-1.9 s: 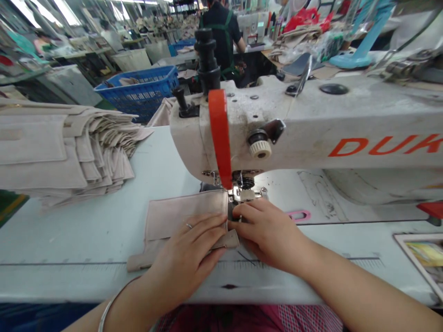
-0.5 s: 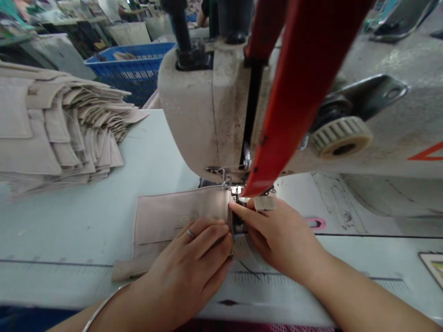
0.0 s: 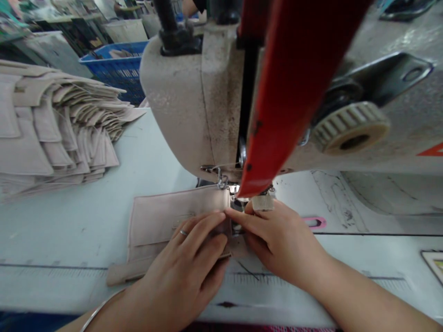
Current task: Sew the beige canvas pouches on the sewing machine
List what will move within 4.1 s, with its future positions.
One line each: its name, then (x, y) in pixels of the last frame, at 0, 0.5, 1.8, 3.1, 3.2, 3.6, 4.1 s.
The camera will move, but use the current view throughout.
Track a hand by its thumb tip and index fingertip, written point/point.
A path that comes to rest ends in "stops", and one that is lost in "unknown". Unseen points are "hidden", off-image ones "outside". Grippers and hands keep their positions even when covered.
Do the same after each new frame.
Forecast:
beige canvas pouch: (173, 231) (173, 229) (180, 203) (183, 190) (183, 190) (183, 182) (183, 178)
left hand: (224, 257)/(231, 243) (225, 255)/(231, 243) (222, 232)/(231, 223) (222, 215)/(229, 210) (224, 213)/(229, 210) (223, 203)/(229, 201) (222, 195)/(227, 196)
right hand: (249, 226)/(227, 213) (244, 231)/(226, 219) (246, 224)/(228, 208) (239, 219)/(231, 220) (239, 218)/(232, 220) (238, 211)/(231, 210) (242, 206)/(233, 206)

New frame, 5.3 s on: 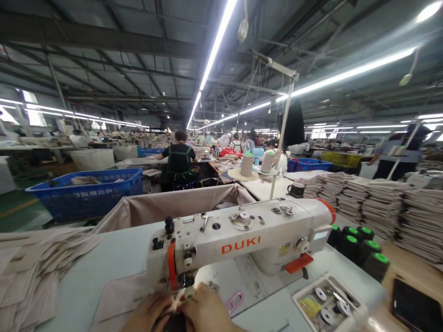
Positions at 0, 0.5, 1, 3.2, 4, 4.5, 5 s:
beige canvas pouch: (128, 302) outside outside hidden hidden hidden hidden
beige canvas pouch: (10, 267) (10, 267) (10, 267) outside outside outside outside

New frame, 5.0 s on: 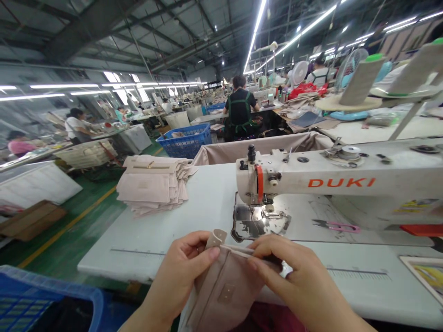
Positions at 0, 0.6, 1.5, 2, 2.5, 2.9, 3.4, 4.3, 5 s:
beige canvas pouch: (225, 284) (227, 288) (226, 230) (226, 225) (227, 225) (227, 225) (228, 222) (228, 215) (228, 214)
left hand: (221, 250)/(221, 241) (221, 252)/(219, 244) (249, 209)/(249, 209) (248, 222)/(256, 217) (249, 222)/(257, 218) (254, 242)/(257, 220) (246, 236)/(257, 227) (251, 235)/(259, 230) (252, 235)/(258, 234)
right hand: (254, 261)/(254, 266) (255, 264)/(257, 275) (257, 234)/(250, 230) (258, 233)/(250, 229) (260, 237)/(251, 229) (270, 239)/(254, 229) (268, 223)/(270, 222) (264, 243)/(255, 240) (266, 241)/(259, 240)

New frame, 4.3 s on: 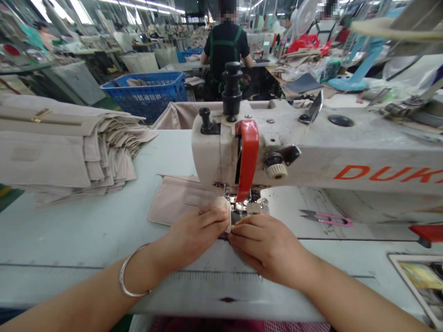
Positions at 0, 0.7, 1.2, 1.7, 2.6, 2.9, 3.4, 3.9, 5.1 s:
beige canvas pouch: (190, 206) (190, 205) (189, 205) (191, 190) (185, 188) (181, 195) (189, 246) (193, 253) (199, 255)
left hand: (221, 232)/(233, 225) (223, 234)/(231, 232) (224, 234)/(230, 230) (224, 213)/(230, 212) (211, 200)/(228, 199) (209, 203)/(226, 200) (214, 210)/(223, 217) (222, 224)/(231, 218) (161, 259)/(177, 246)
right hand: (237, 247)/(226, 242) (240, 242)/(231, 240) (240, 246)/(225, 233) (239, 235)/(227, 220) (237, 232)/(227, 221) (237, 232)/(227, 222) (235, 237)/(223, 221) (238, 237)/(226, 225) (233, 287)/(226, 273)

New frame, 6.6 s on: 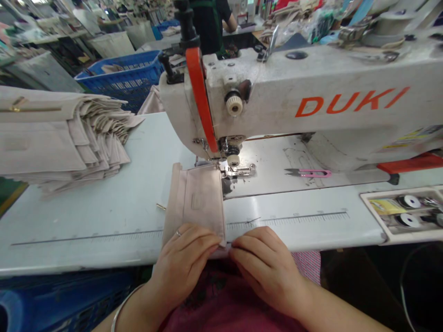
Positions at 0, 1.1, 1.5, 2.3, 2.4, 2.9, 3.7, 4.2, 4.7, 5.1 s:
beige canvas pouch: (197, 210) (195, 200) (194, 184) (190, 162) (189, 160) (186, 154) (173, 185) (179, 201) (180, 199) (179, 193)
left hand: (211, 244)/(221, 242) (211, 238)/(225, 228) (210, 217)/(222, 211) (209, 183)/(220, 182) (210, 180)/(220, 180) (209, 170)/(217, 169) (215, 201)/(220, 180) (219, 215)/(222, 200) (220, 217)/(223, 205) (215, 211)/(223, 198)
right hand: (238, 258)/(228, 254) (227, 242)/(219, 233) (226, 221)/(216, 213) (227, 192)/(218, 183) (227, 191)/(218, 179) (228, 188)/(220, 179) (232, 189)/(222, 186) (235, 195)/(222, 195) (232, 197)/(222, 199) (230, 196)/(219, 193)

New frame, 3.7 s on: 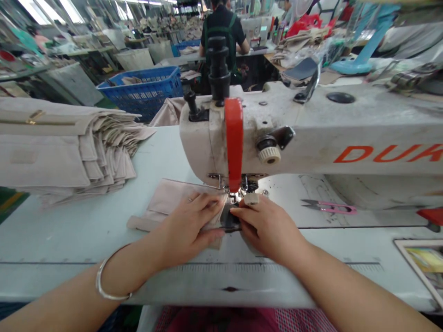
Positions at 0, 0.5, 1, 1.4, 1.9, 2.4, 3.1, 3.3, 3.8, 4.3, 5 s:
beige canvas pouch: (179, 210) (184, 230) (185, 229) (184, 219) (187, 196) (188, 190) (189, 188) (189, 187) (188, 187) (183, 186) (160, 256)
left hand: (223, 233)/(230, 207) (227, 252)/(231, 233) (229, 255)/(233, 239) (223, 245)/(233, 230) (224, 218)/(231, 208) (219, 212)/(224, 206) (226, 203)/(228, 201) (226, 200)/(227, 199) (225, 197)/(227, 198) (223, 199)/(228, 200) (205, 306)/(205, 255)
right hand: (243, 219)/(231, 213) (245, 226)/(232, 225) (242, 229)/(231, 231) (240, 228)/(228, 223) (244, 219)/(232, 213) (245, 205)/(253, 213) (239, 208)/(230, 206) (239, 205)/(230, 202) (237, 204)/(230, 200) (238, 206)/(231, 206) (244, 215)/(233, 206)

